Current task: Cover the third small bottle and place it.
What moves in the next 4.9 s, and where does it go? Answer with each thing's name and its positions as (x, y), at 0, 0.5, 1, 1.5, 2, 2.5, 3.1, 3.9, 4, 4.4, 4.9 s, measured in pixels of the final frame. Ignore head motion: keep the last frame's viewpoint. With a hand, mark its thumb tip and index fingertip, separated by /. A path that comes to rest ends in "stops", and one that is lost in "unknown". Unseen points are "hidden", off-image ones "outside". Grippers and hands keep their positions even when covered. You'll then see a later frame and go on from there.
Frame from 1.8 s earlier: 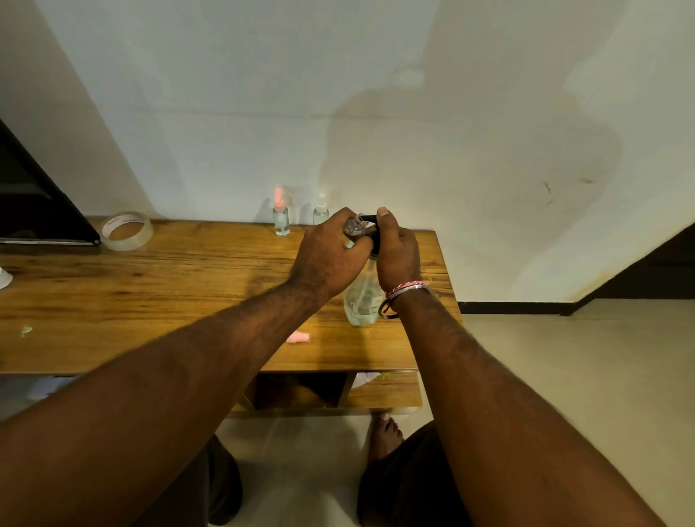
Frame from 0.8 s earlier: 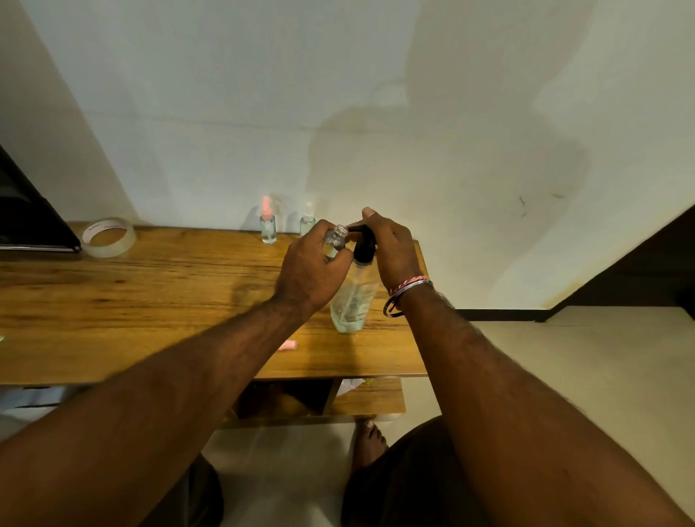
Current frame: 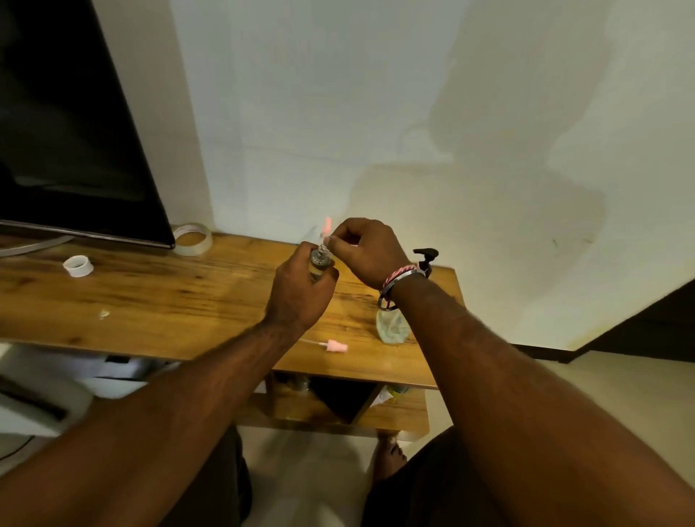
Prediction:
small clear bottle: (319, 262) (296, 331) (304, 336) (310, 336) (314, 335) (326, 341) (325, 344) (323, 338) stops
pink spray cap with tube: (336, 347) (336, 345) (337, 344) (361, 331) (366, 333) (346, 333) (341, 334) (337, 324) (338, 324) (336, 320) (334, 318)
left hand: (331, 267)/(329, 257) (308, 335)/(305, 326) (313, 342)/(310, 330) (318, 342)/(317, 327) (320, 343)/(320, 326) (338, 346)/(337, 325) (340, 349)/(339, 330) (340, 342)/(336, 320) (341, 343)/(338, 321) (341, 335)/(337, 320) (342, 332)/(337, 317)
right hand: (329, 239)/(332, 247) (319, 339)/(319, 338) (333, 350)/(327, 342) (352, 334)/(348, 327) (356, 335)/(352, 331) (336, 341)/(338, 328) (333, 343)/(335, 328) (331, 330)/(333, 320) (329, 330)/(338, 325) (328, 329)/(332, 316) (329, 324)/(332, 312)

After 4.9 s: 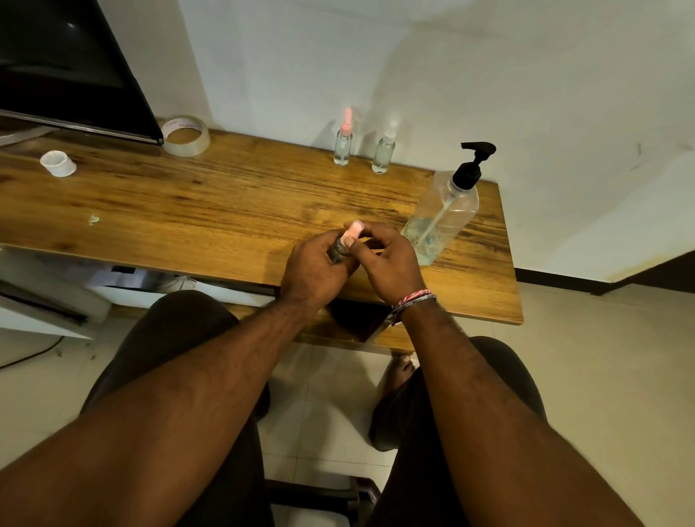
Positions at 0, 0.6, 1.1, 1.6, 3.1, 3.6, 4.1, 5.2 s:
small clear bottle: (338, 251) (341, 252) (340, 250) (353, 252) (353, 256) (354, 263) (352, 255) (314, 200)
pink spray cap with tube: (352, 233) (353, 234) (353, 233) (364, 226) (361, 219) (362, 223) (364, 219) (315, 178)
left hand: (360, 250)/(355, 232) (363, 248)/(357, 230) (362, 246)/(358, 229) (370, 253)/(369, 246) (361, 254)/(362, 246) (363, 261)/(366, 253) (364, 253)/(364, 245) (324, 194)/(313, 185)
right hand: (346, 240)/(349, 226) (345, 241)/(355, 234) (346, 241)/(350, 230) (360, 233)/(357, 223) (354, 227)/(347, 227) (356, 230)/(341, 230) (352, 224)/(346, 226) (318, 206)/(318, 193)

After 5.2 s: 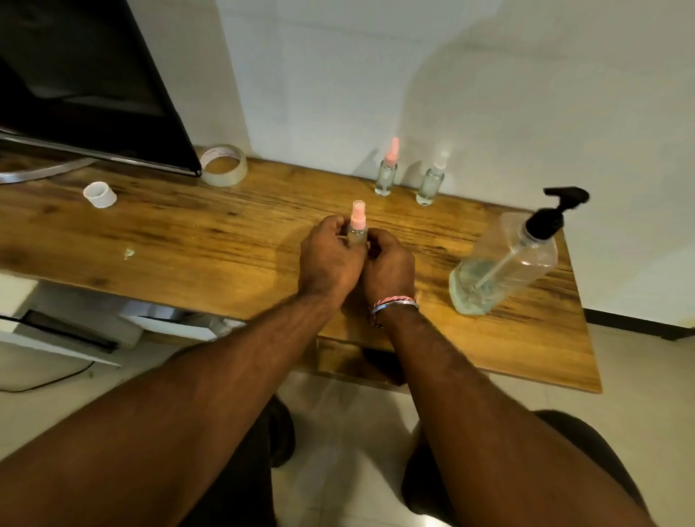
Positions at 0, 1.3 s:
small clear bottle: (356, 239) (342, 169)
pink spray cap with tube: (358, 215) (345, 147)
left hand: (367, 233)/(355, 223) (322, 183)/(313, 173)
right hand: (360, 245)/(360, 231) (332, 173)/(343, 167)

